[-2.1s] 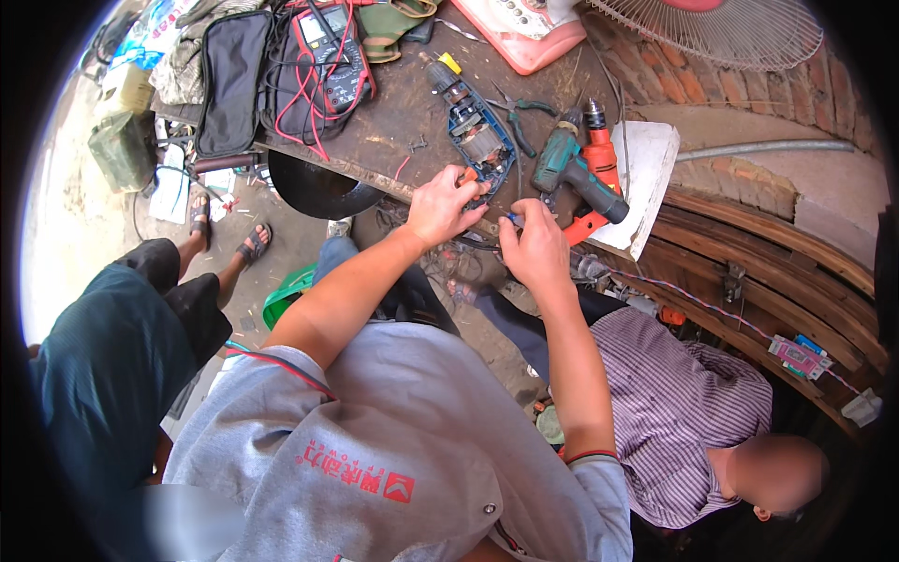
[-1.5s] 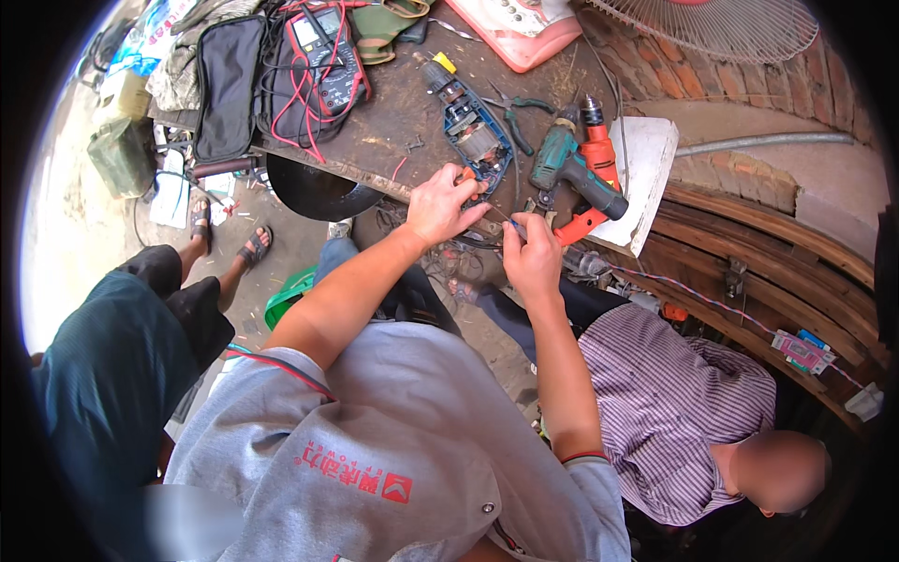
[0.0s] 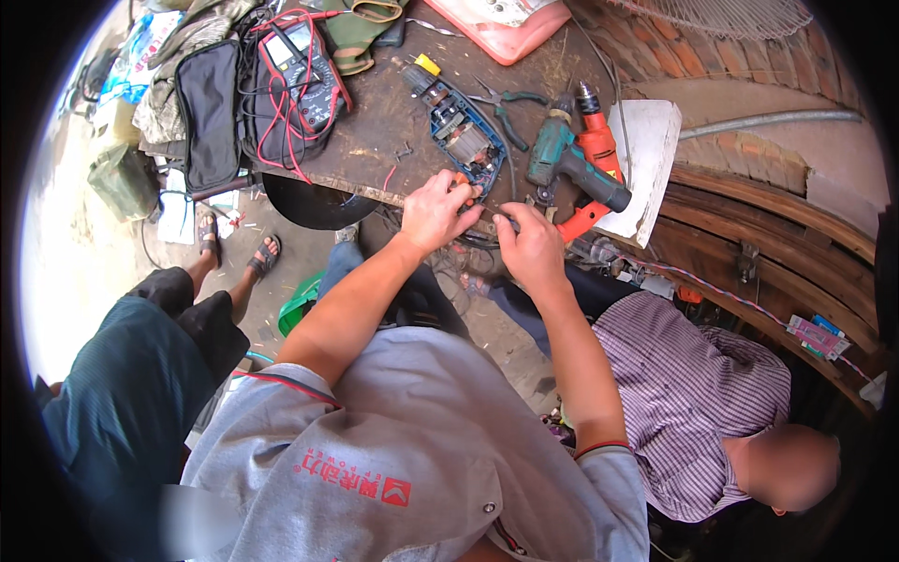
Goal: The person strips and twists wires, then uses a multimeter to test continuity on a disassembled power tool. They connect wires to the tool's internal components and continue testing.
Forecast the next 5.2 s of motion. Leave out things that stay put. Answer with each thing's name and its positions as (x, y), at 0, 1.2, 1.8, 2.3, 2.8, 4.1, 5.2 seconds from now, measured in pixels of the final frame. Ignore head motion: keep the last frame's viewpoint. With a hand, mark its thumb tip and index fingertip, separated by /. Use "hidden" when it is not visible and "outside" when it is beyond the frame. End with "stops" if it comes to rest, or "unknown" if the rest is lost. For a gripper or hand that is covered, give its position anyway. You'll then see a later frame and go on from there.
small blue-handled screwdriver: (510, 221) hidden hidden hidden hidden (526, 98) (526, 98)
left hand: (477, 210)/(475, 194) (477, 213)/(477, 198) (476, 210)/(472, 197) (474, 213)/(470, 203) (474, 209)/(471, 196) (444, 176)/(442, 176) (449, 177)/(443, 174)
right hand: (501, 217)/(507, 215) (503, 228)/(495, 215) (497, 228)/(496, 221) (497, 222)/(491, 216) (489, 229)/(491, 226) (404, 226)/(398, 234) (441, 213)/(448, 219)

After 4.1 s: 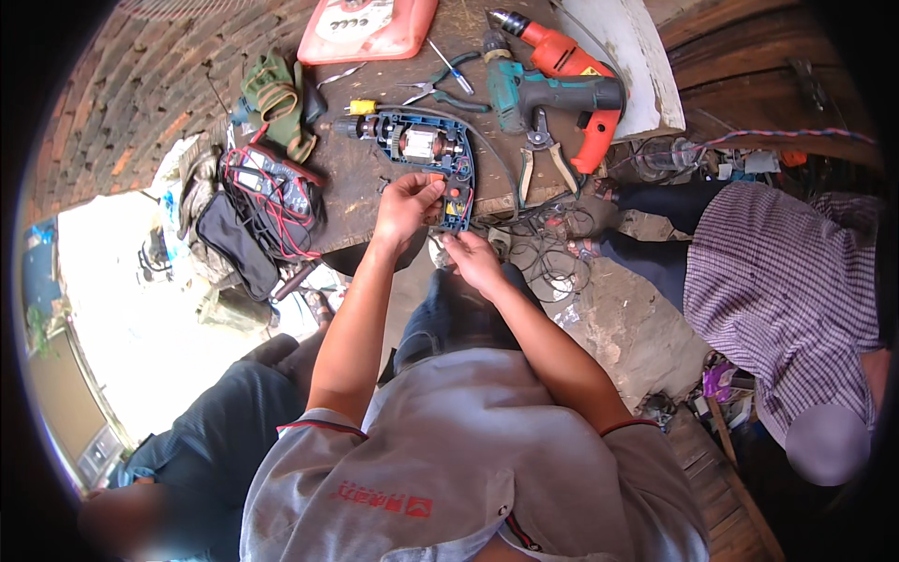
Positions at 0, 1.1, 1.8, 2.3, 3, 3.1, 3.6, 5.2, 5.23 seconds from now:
left hand: (439, 181)/(442, 181) (446, 178)/(446, 178) (450, 178)/(449, 182) (443, 181)/(434, 183) (448, 207)/(447, 184) (449, 210)/(446, 184) (462, 217)/(447, 185) (468, 218)/(459, 190) (468, 217)/(460, 189)
right hand: (441, 240)/(445, 249) (460, 213)/(475, 214) (467, 194)/(473, 215) (462, 232)/(473, 227) (452, 226)/(452, 237) (456, 224)/(455, 237) (475, 220)/(477, 221) (479, 205)/(479, 187) (479, 198)/(478, 183)

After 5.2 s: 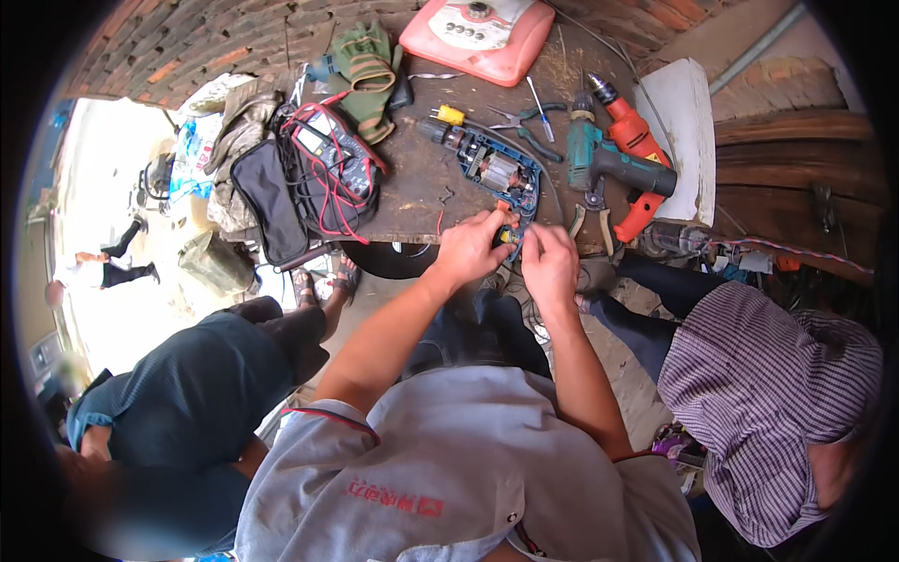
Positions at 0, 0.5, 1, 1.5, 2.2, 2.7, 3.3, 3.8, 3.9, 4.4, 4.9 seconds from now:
small black cord clamp: (448, 195) (487, 229) (525, 263) (508, 251) (509, 255) (505, 254) (500, 251) (506, 254) stops
left hand: (511, 249)/(512, 221) (515, 242)/(514, 217) (514, 247)/(512, 218) (511, 242)/(509, 220) (510, 243)/(509, 221) (511, 243)/(509, 222) (496, 261)/(504, 238) (495, 264)/(498, 257) stops
right hand: (529, 235)/(531, 222) (453, 197)/(452, 189) (528, 263)/(538, 257) (514, 255)/(518, 254) (516, 262)/(519, 259) (512, 260)/(515, 256) (511, 258)/(514, 253) (509, 264)/(513, 259) (508, 266)/(512, 260) (506, 269)/(512, 265) (502, 266)/(512, 268)

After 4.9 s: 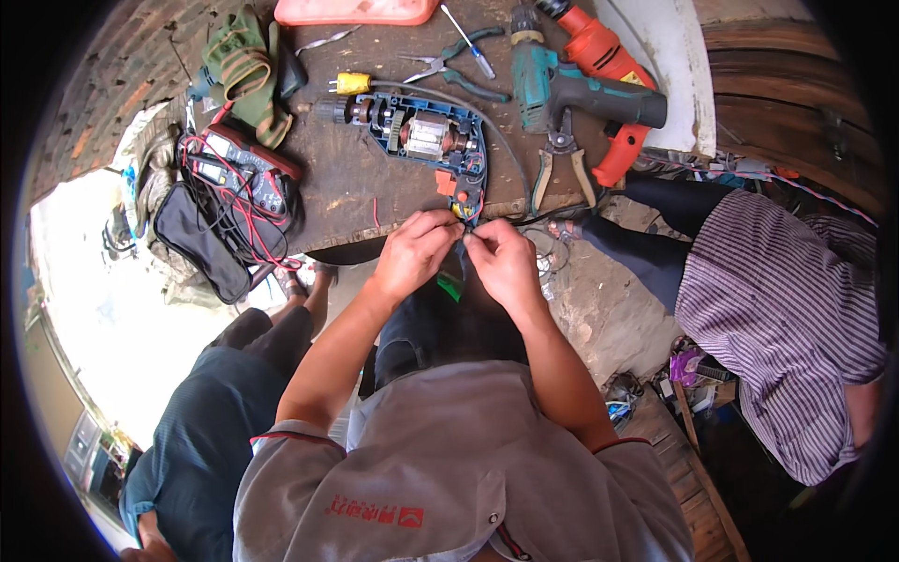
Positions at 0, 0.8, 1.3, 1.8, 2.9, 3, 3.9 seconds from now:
teal cordless drill: (565, 87) (624, 174) (567, 343) (565, 333) (556, 325) (553, 323) (502, 323)
left hand: (453, 237)/(457, 232) (460, 231)/(464, 224) (467, 229)/(468, 225) (468, 229)/(471, 223) (472, 229)/(469, 224) (472, 229)/(469, 224) (457, 224)/(458, 218)
right hand: (465, 238)/(476, 236) (601, 197)/(616, 161) (562, 363)/(580, 337) (560, 350)/(578, 326) (558, 345)/(577, 316) (556, 343)/(576, 312) (526, 347)/(543, 324)

